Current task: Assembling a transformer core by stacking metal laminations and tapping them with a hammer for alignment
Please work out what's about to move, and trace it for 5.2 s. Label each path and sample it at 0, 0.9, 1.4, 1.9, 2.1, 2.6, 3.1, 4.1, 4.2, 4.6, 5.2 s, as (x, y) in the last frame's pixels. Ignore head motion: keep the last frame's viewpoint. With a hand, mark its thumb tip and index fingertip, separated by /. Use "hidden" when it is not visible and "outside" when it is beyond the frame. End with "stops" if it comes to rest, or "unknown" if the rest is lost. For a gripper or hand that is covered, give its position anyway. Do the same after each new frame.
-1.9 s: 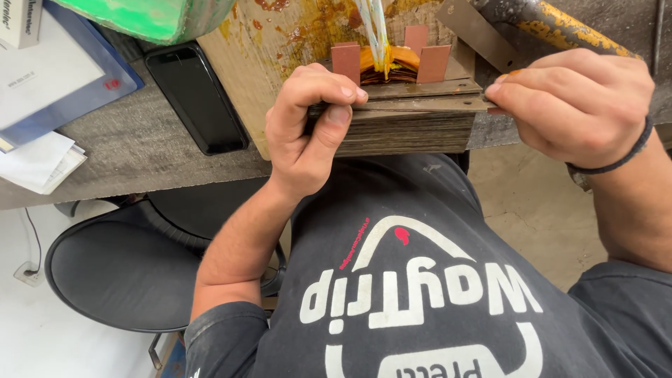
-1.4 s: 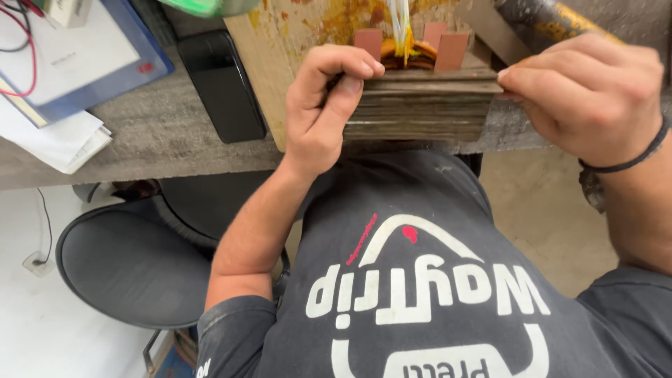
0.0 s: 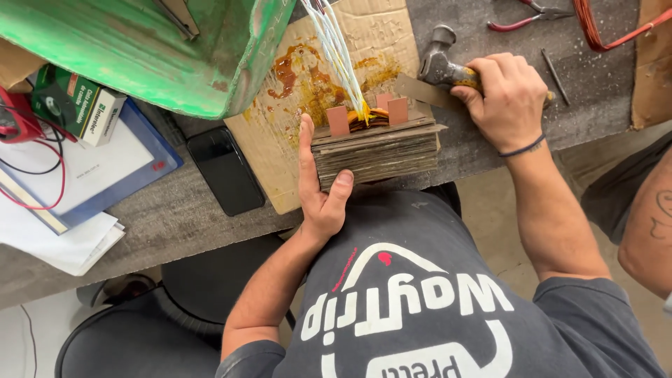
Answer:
hammer with worn yellow handle: (467, 76) (490, 164) (465, 146) (460, 161) (427, 150) (444, 152) (467, 153) (506, 139) (512, 150) (473, 156) (495, 151)
left hand: (344, 170)/(305, 127) (342, 173)/(307, 130) (346, 174)/(304, 130) (347, 174)/(305, 129) (347, 175)/(305, 129) (347, 176)/(304, 129) (343, 177)/(303, 131) stops
right hand: (455, 88)/(477, 68) (515, 177)/(506, 153) (485, 163)/(479, 147) (462, 164)/(452, 148) (440, 165)/(437, 144) (463, 166)/(458, 149) (478, 166)/(471, 143) (522, 146)/(487, 138) (529, 151)/(496, 145) (494, 153)/(462, 149) (511, 152)/(481, 144)

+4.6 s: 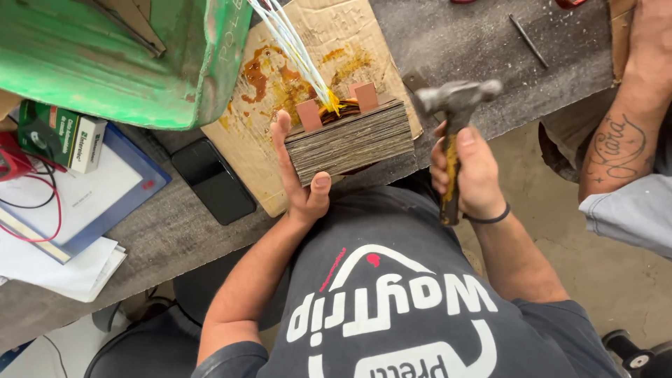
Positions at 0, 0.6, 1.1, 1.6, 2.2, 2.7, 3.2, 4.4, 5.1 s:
hammer with worn yellow handle: (454, 134) (474, 126) (450, 141) (463, 108) (448, 43) stops
laminated transformer core with coil and wires: (349, 139) (350, 138) (351, 137) (352, 137) (363, 138) (370, 142) (367, 138) (346, 137) (349, 139)
thin metal lamination strip: (418, 88) (418, 88) (418, 88) (418, 88) (418, 88) (421, 129) (429, 132) (451, 59) (441, 76)
left hand: (325, 175)/(274, 129) (324, 175)/(272, 132) (324, 174)/(270, 133) (326, 173)/(273, 132) (328, 181)/(284, 129) (333, 189)/(291, 131) (333, 170)/(306, 133) (406, 104)/(370, 82) (409, 105)/(379, 78)
right hand: (472, 128)/(441, 129) (488, 124)/(459, 121) (458, 138)/(437, 137) (459, 111)/(456, 98) (430, 116)/(450, 87) (442, 108)/(453, 108) (436, 124)/(449, 114) (445, 117)/(445, 122) (444, 111)/(447, 114)

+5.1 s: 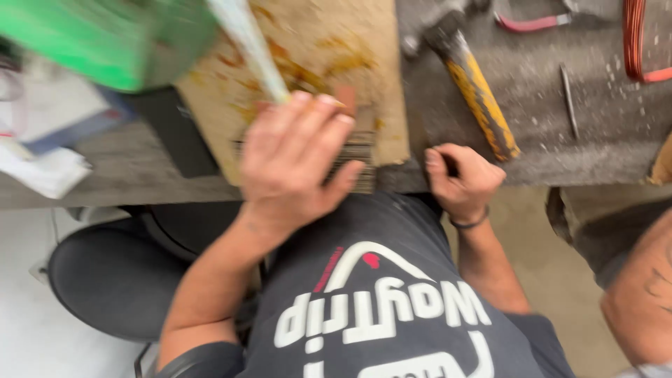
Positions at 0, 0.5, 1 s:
thin metal lamination strip: (418, 134) (400, 161) (412, 166)
left hand: (361, 162)/(345, 113) outside outside
right hand: (434, 147)/(436, 150) (446, 131)/(452, 131) (464, 129)/(472, 133)

